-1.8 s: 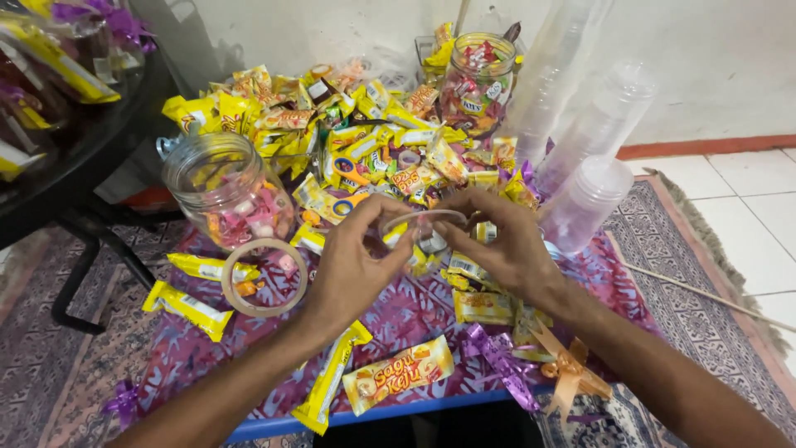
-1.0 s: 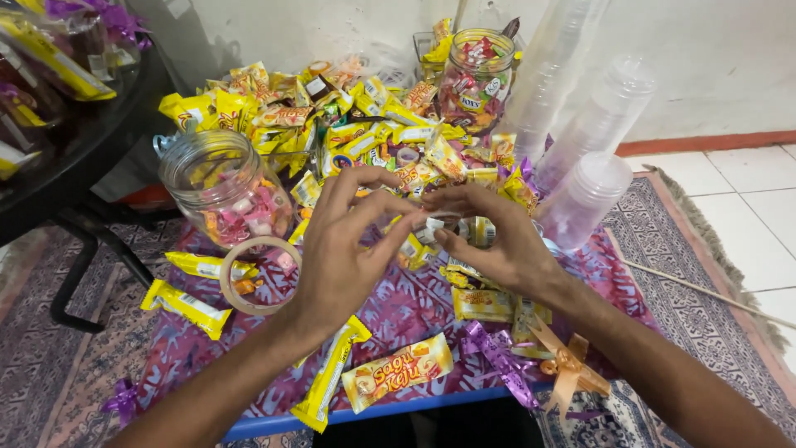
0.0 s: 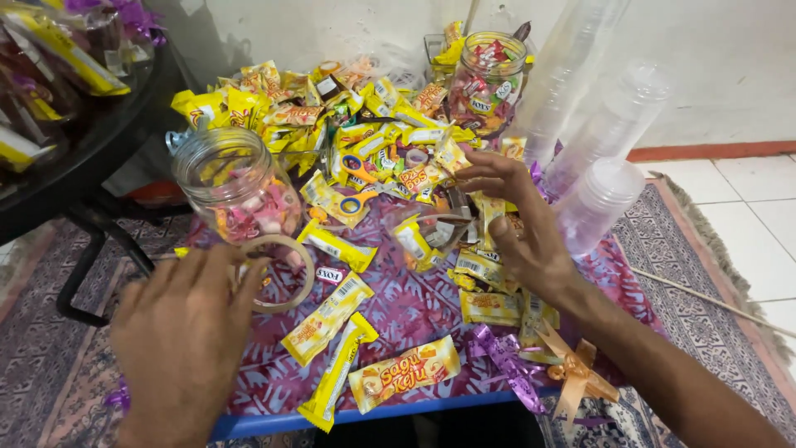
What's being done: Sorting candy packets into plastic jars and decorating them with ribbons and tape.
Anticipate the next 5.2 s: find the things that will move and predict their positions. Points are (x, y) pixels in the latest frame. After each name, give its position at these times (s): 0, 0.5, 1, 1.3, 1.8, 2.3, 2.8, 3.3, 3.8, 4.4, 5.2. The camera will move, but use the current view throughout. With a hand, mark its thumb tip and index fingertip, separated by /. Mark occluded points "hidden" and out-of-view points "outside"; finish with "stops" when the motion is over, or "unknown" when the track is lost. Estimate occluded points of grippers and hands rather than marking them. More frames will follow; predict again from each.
roll of clear tape: (274, 274) (270, 276) (271, 284) (273, 273) (273, 273) (273, 273) (273, 270) (348, 194) (400, 130) (405, 152) (406, 146)
left hand: (263, 258)/(233, 265) (257, 271)/(236, 248) (262, 282)/(235, 256) (236, 191)/(213, 172) (240, 157)/(220, 166) (248, 177)/(232, 175) (249, 187)/(234, 179) (277, 62)/(262, 98) outside (407, 5)/(401, 12) (409, 6)/(394, 15)
right hand: (496, 223)/(469, 159) (498, 220)/(466, 171) (500, 218)/(467, 173) (497, 217)/(464, 178) (495, 218)/(456, 193) (489, 221)/(454, 196) (490, 220)/(454, 197) (493, 213)/(462, 183) (388, 70)/(396, 0) (397, 46)/(396, 36) (387, 52)/(388, 25)

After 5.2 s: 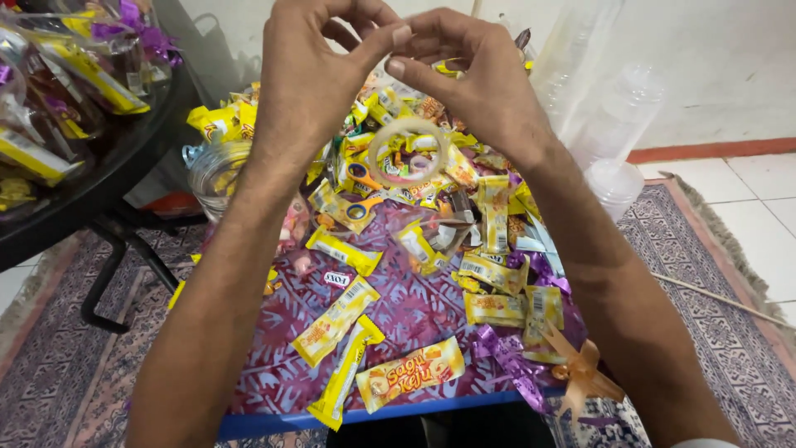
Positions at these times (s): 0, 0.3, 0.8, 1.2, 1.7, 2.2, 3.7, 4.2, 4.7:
roll of clear tape: (408, 152) (398, 148) (408, 148) (420, 166) (406, 155) (429, 158) (419, 158) (422, 162) (431, 163)
orange-handled scissors: (366, 194) (366, 194) (366, 194) (371, 197) (375, 199) hidden (363, 86) (362, 87) (354, 78)
left hand: (407, 22)/(393, 31) (412, 32)/(400, 41) (355, 15)/(336, 32) (355, 204)/(372, 180) (362, 207)/(385, 181) (358, 193)/(371, 166) (338, 108)/(358, 77) (336, 100)/(359, 88) (332, 111)/(337, 68)
right hand: (387, 65)/(389, 41) (386, 63)/(393, 30) (397, 61)/(402, 45) (409, 41)/(414, 37) (410, 37)/(408, 40) (424, 22)/(424, 15) (406, 36)/(406, 35) (402, 39)/(403, 40) (406, 41)/(408, 44)

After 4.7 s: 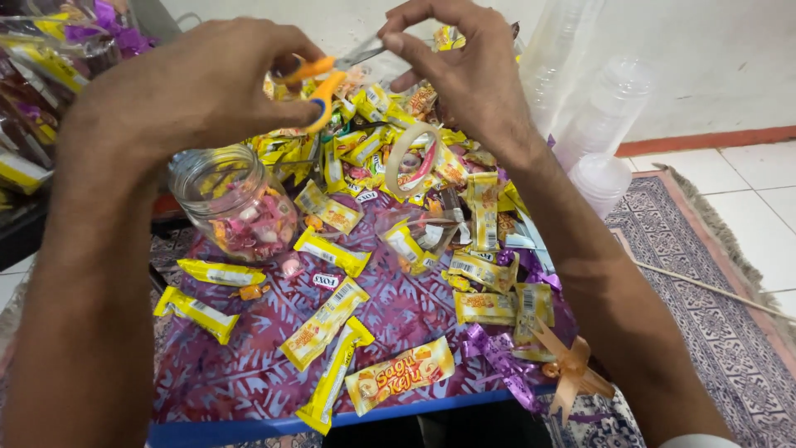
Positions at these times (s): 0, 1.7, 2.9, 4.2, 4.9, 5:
roll of clear tape: (413, 161) (389, 153) (364, 189) (281, 241) (280, 244) (298, 253)
orange-handled scissors: (331, 75) (362, 216) stops
left hand: (312, 109)/(316, 65) (395, 91)/(388, 90) (366, 112)/(361, 105) (231, 182)/(223, 181) (236, 179)/(226, 186) (226, 162)/(210, 171)

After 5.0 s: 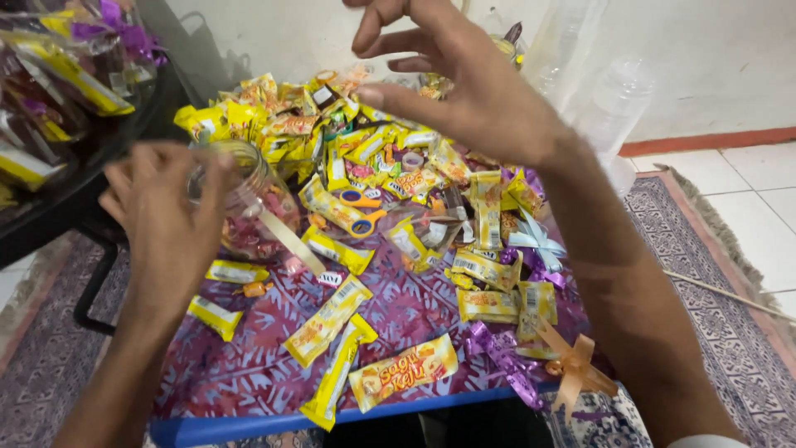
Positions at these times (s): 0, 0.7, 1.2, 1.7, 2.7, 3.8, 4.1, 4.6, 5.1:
clear plastic cup lid: (424, 219) (424, 219) (424, 219) (424, 219) (424, 219) (424, 219) (431, 213) (440, 207) (443, 201)
left hand: (231, 158)/(215, 167) (379, 71)/(369, 57) (370, 57)/(339, 33) (377, 48)/(367, 33) (383, 27)/(393, 3) (449, 225)/(425, 183) (430, 217)/(418, 212) (425, 203)/(417, 208) (419, 190)/(413, 194)
right hand: (362, 93)/(368, 47) (385, 80)/(368, 60) (388, 81)/(377, 67) (386, 83)/(373, 74) (393, 73)/(383, 63) outside (422, 99)/(425, 34) (461, 214)/(458, 179) (465, 233)/(458, 186)

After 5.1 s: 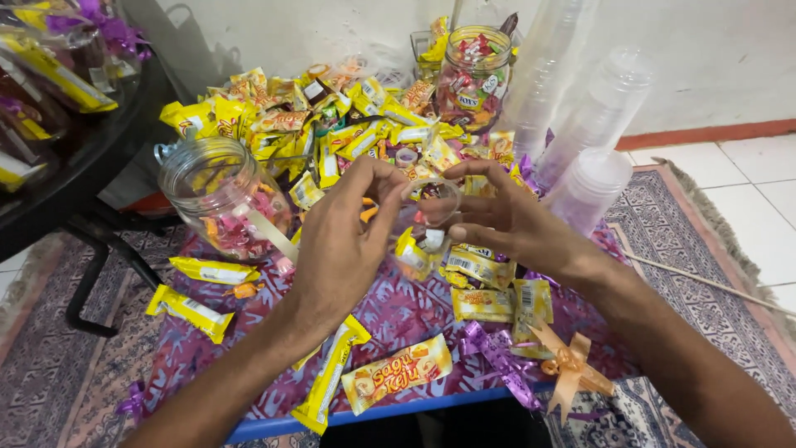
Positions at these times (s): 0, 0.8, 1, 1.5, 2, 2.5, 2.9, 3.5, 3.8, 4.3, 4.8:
clear plastic cup lid: (429, 202) (426, 220) (424, 221) (421, 220) (420, 215) (418, 217) (415, 222) (421, 220) (422, 218) (422, 221) (421, 227)
left hand: (405, 191)/(399, 194) (429, 240)/(399, 197) (423, 246)/(408, 224) (418, 241)/(415, 228) (420, 243)/(423, 232) (419, 238)/(424, 229) (412, 240)/(423, 235) (399, 233)/(424, 230) (402, 237)/(426, 236) (425, 273)/(427, 232) (415, 260)/(420, 230)
right hand: (454, 234)/(447, 185) (437, 225)/(455, 188) (437, 230)/(450, 186) (437, 233)/(445, 189) (433, 233)/(434, 187) (431, 231)/(439, 193) (431, 240)/(438, 197) (429, 241)/(438, 199) (431, 238)/(438, 197) (434, 231)/(444, 190) (433, 236)/(452, 186)

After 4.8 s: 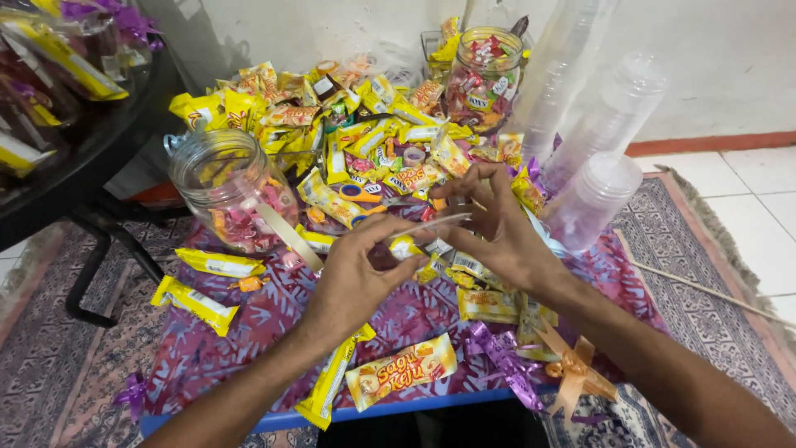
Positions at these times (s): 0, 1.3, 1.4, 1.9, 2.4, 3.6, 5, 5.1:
clear plastic cup lid: (429, 225) (423, 223) (422, 224) (434, 221) (447, 243) (451, 249) (447, 245) (446, 245)
right hand: (439, 234)/(460, 185) (493, 195)/(488, 184) (484, 213)/(479, 166) (470, 250)/(471, 243) (459, 240)/(490, 198) (460, 223)/(481, 207) (449, 224)/(453, 214) (448, 228)/(452, 216)

